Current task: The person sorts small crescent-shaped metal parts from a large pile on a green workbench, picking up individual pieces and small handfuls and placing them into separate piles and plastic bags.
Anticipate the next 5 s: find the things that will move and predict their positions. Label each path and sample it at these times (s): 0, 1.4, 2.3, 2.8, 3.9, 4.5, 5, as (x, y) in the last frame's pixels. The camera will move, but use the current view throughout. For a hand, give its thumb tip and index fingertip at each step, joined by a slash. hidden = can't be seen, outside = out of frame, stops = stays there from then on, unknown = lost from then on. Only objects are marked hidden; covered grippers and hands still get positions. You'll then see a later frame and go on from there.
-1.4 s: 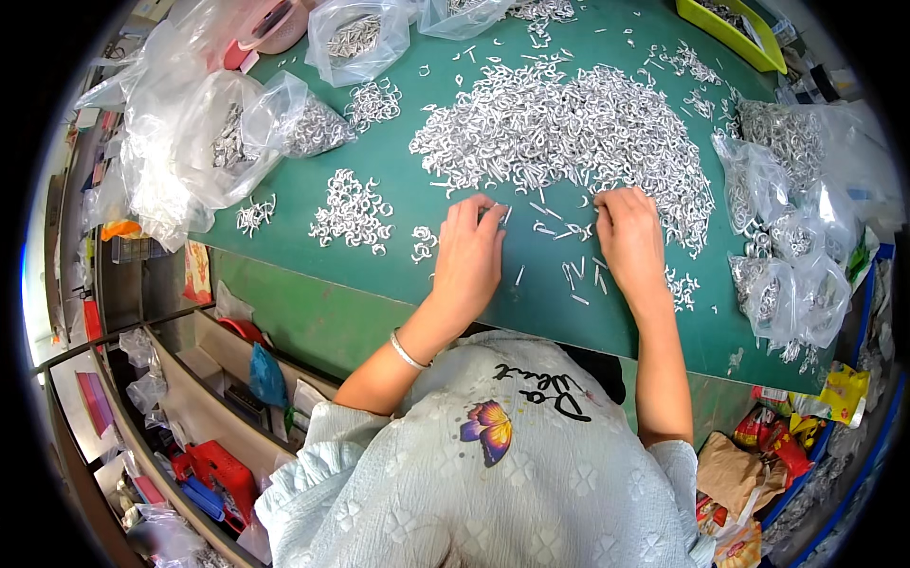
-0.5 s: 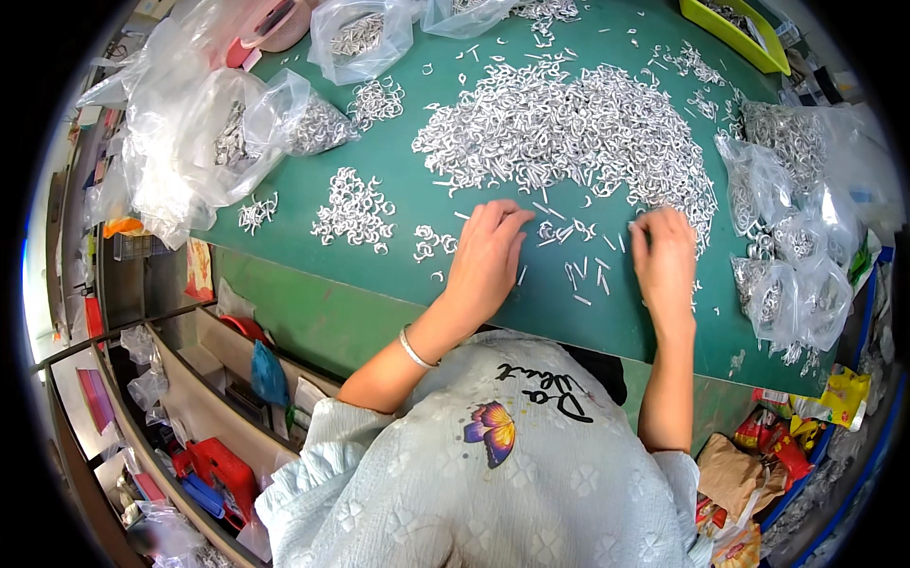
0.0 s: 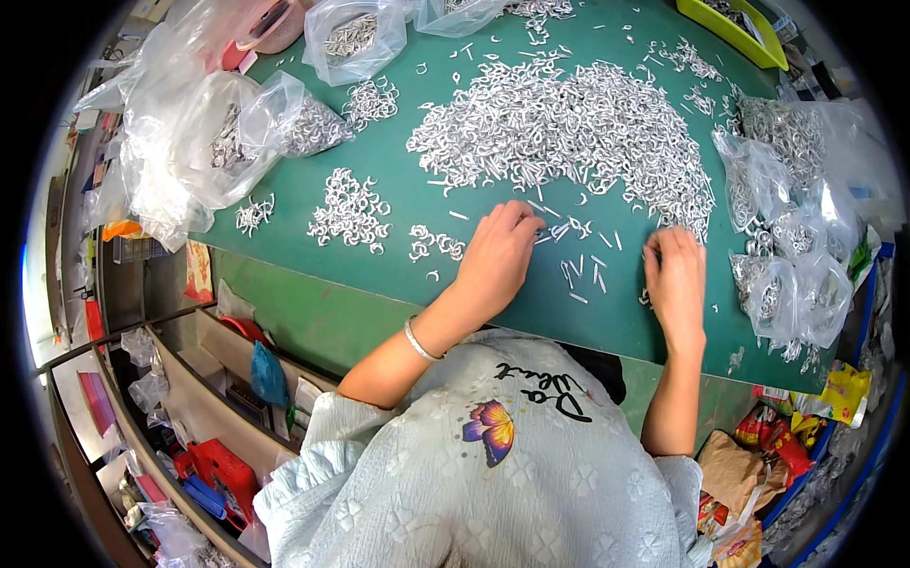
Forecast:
left hand: (530, 241)/(539, 224) (519, 227)/(524, 212) (525, 245)/(529, 235) (516, 296)/(533, 263) (520, 269)/(523, 265) (535, 359)/(542, 364) (568, 290)/(573, 275)
right hand: (650, 251)/(655, 249) (597, 226)/(601, 211) (554, 255)/(552, 231) (551, 299)/(552, 259) (578, 300)/(581, 250) (586, 299)/(595, 289) (608, 295)/(613, 289)

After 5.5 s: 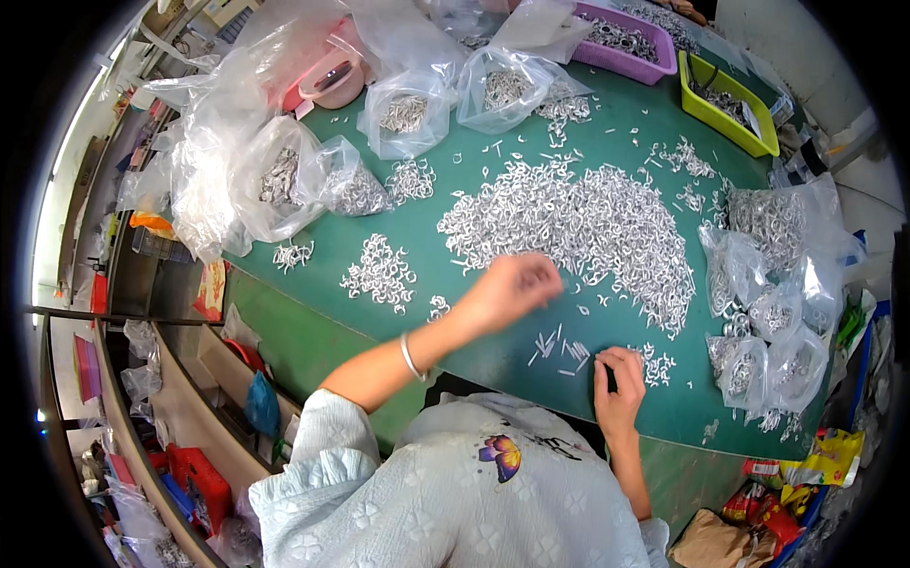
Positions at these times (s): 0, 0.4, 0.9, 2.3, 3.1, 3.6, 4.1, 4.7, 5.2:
bunch of straight metal pins: (560, 351) (560, 351) (546, 345) (463, 410) (473, 407) (477, 398) (454, 410) (431, 225) hidden
left hand: (556, 289)/(555, 288) (544, 155)/(548, 134) (518, 398)/(540, 407) (484, 391)/(499, 395) (498, 391)/(513, 390) (498, 374)/(521, 385) (474, 384)/(493, 407) (426, 203)/(446, 197) (393, 146)/(398, 139)
right hand: (600, 363)/(603, 359) (598, 360)/(600, 356) (559, 378)/(567, 337) (512, 354)/(507, 317) (519, 331)/(502, 311) (522, 378)/(514, 353) (541, 391)/(530, 384) (575, 375)/(566, 365) (573, 374)/(565, 365)

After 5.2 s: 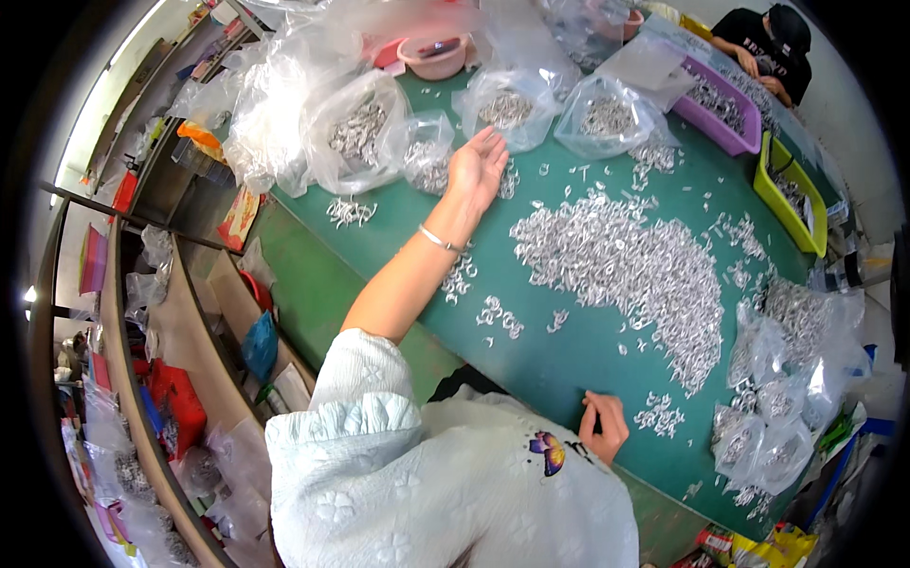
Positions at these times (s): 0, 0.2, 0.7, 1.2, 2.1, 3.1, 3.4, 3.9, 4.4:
small cluster of metal crescents: (557, 321) (557, 321) (567, 324) (556, 326) (536, 335) (536, 335) (536, 335) (541, 329) hidden
left hand: (487, 137)/(490, 131) (502, 246)/(513, 234) (490, 353)/(494, 326) (479, 336)/(489, 309) (471, 326)/(485, 306) (572, 396)/(581, 382) (515, 343)/(526, 324) (527, 350)/(534, 336) (519, 352)/(528, 338)
right hand: (592, 405)/(589, 395) (592, 405)/(592, 393) (539, 376)/(552, 331) (538, 382)/(557, 331) (537, 399)/(559, 358) (593, 407)/(603, 391) (554, 405)/(566, 367) (535, 383)/(543, 344) (567, 358)/(544, 325)

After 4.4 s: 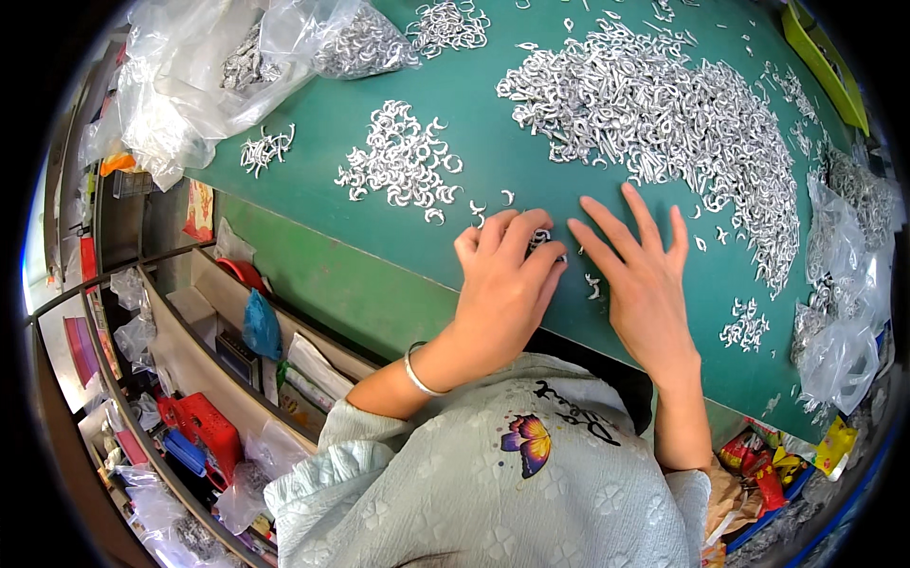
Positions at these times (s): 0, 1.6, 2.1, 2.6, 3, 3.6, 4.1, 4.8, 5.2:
left hand: (553, 270)/(562, 249) (603, 301)/(631, 274) (548, 277)/(565, 262) (564, 380)/(572, 370) (571, 358)/(588, 362) (538, 356)/(562, 350) outside (621, 221)/(650, 194) (600, 254)/(652, 218)
right hand: (621, 265)/(580, 223) (625, 366)/(653, 308) (654, 343)/(691, 297) (578, 316)/(584, 256) (596, 364)/(597, 325) (645, 326)/(646, 304) (668, 312)/(673, 290) (641, 269)/(659, 215) (634, 301)/(651, 243)

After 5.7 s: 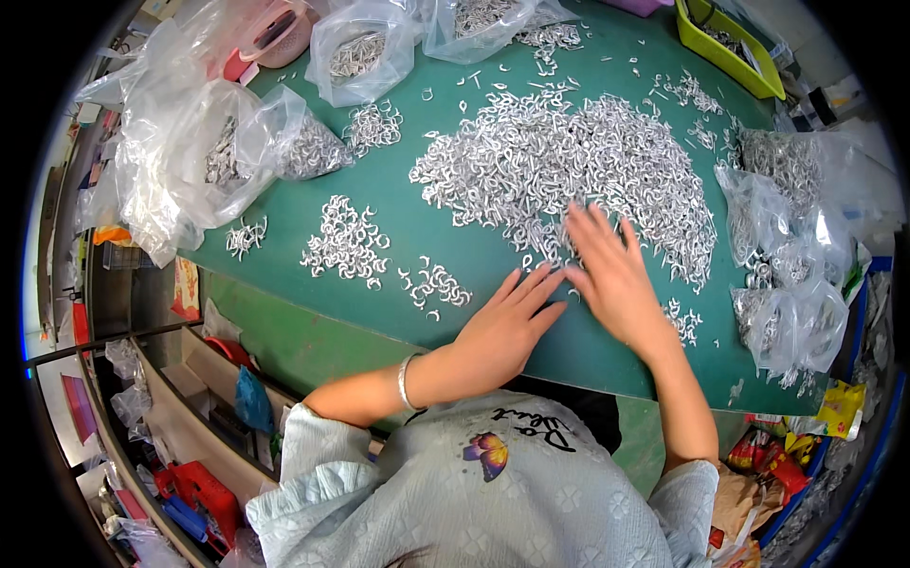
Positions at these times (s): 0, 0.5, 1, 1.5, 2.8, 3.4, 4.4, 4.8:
left hand: (522, 324)/(558, 293) (527, 329)/(559, 284) (518, 335)/(538, 288) (527, 333)/(548, 297) (651, 97)/(654, 76) (525, 313)/(540, 287) (562, 330)/(575, 306) (585, 323)/(594, 285)
right hand: (574, 273)/(571, 232) (582, 320)/(588, 263) (568, 369)/(583, 305) (578, 353)/(592, 313) (608, 334)/(610, 321) (563, 364)/(577, 319) (616, 295)/(616, 283) (605, 302)/(608, 284)

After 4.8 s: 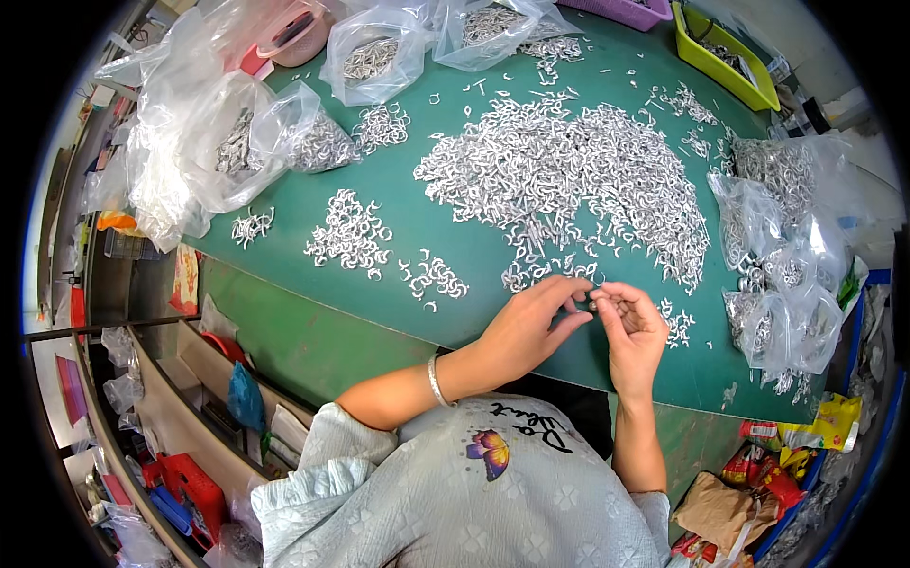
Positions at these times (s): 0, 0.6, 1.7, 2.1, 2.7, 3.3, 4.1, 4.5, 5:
left hand: (579, 320)/(588, 283) (553, 295)/(561, 277) (506, 305)/(514, 275) (516, 276)/(524, 255) (523, 302)/(522, 295) (491, 252)/(486, 245) (490, 247)/(494, 226) (513, 306)/(528, 276) (527, 303)/(548, 270)
right hand: (599, 301)/(602, 283) (595, 289)/(601, 277) (597, 323)/(602, 307) (583, 333)/(590, 307) (584, 319)/(588, 297) (533, 291)/(531, 263) (532, 286)/(535, 241) (556, 345)/(564, 289) (576, 333)/(596, 283)

